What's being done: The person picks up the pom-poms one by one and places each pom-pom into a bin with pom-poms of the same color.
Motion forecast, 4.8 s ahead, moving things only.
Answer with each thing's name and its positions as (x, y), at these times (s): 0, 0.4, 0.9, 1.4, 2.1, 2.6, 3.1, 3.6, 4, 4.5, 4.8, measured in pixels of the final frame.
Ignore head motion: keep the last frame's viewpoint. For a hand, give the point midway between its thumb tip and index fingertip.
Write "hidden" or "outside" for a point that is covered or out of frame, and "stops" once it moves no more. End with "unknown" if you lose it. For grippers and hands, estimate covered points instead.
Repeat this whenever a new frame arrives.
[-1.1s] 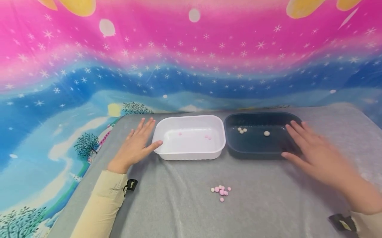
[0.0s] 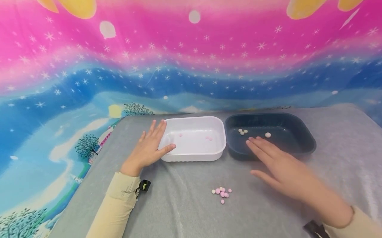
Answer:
right hand: (250, 157) (238, 164) (229, 176) (228, 187) (232, 195) (235, 197) (236, 198) (236, 198) (233, 197) (229, 194) (228, 192)

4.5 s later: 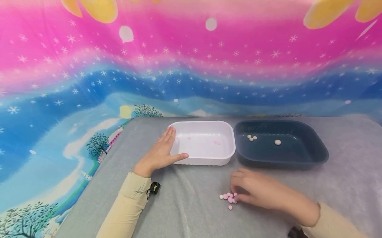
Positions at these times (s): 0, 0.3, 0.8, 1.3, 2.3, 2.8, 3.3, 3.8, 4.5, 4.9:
small pink pom-pom: (236, 194) (235, 192) (236, 187) (237, 183) (235, 174) (232, 171) (227, 164) (222, 157) (218, 151) hidden
right hand: (238, 200) (238, 197) (238, 192) (239, 188) (237, 178) (234, 174) (229, 168) (225, 159) (219, 153) (218, 151)

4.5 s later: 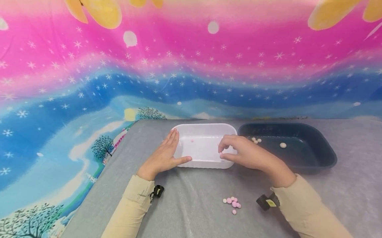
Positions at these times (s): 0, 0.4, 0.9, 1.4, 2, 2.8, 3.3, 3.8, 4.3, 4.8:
right hand: (222, 156) (221, 153) (220, 149) (219, 143) (220, 144) (222, 145) (225, 150) (230, 158) (232, 165) (234, 175)

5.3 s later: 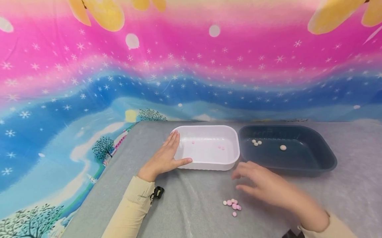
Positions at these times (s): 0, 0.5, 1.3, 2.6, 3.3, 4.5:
right hand: (236, 186) (237, 194) (238, 204) (236, 207) (237, 207) (240, 203)

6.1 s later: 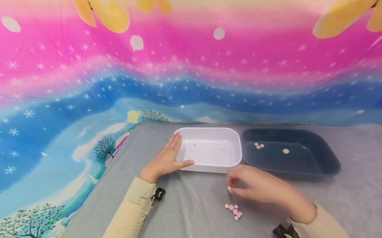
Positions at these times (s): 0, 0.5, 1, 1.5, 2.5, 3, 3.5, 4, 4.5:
small pink pom-pom: (229, 188) (226, 183) (225, 177) (225, 172) (224, 162) (223, 157) (223, 152) (223, 148) (223, 152)
right hand: (233, 192) (229, 187) (227, 181) (228, 175) (227, 165) (225, 161) (225, 155) (226, 151) (226, 148)

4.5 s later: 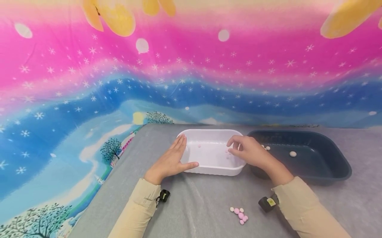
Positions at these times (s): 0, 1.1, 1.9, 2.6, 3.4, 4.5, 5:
right hand: (231, 150) (233, 149) (237, 154) (238, 163) (239, 174) (238, 195) (237, 206)

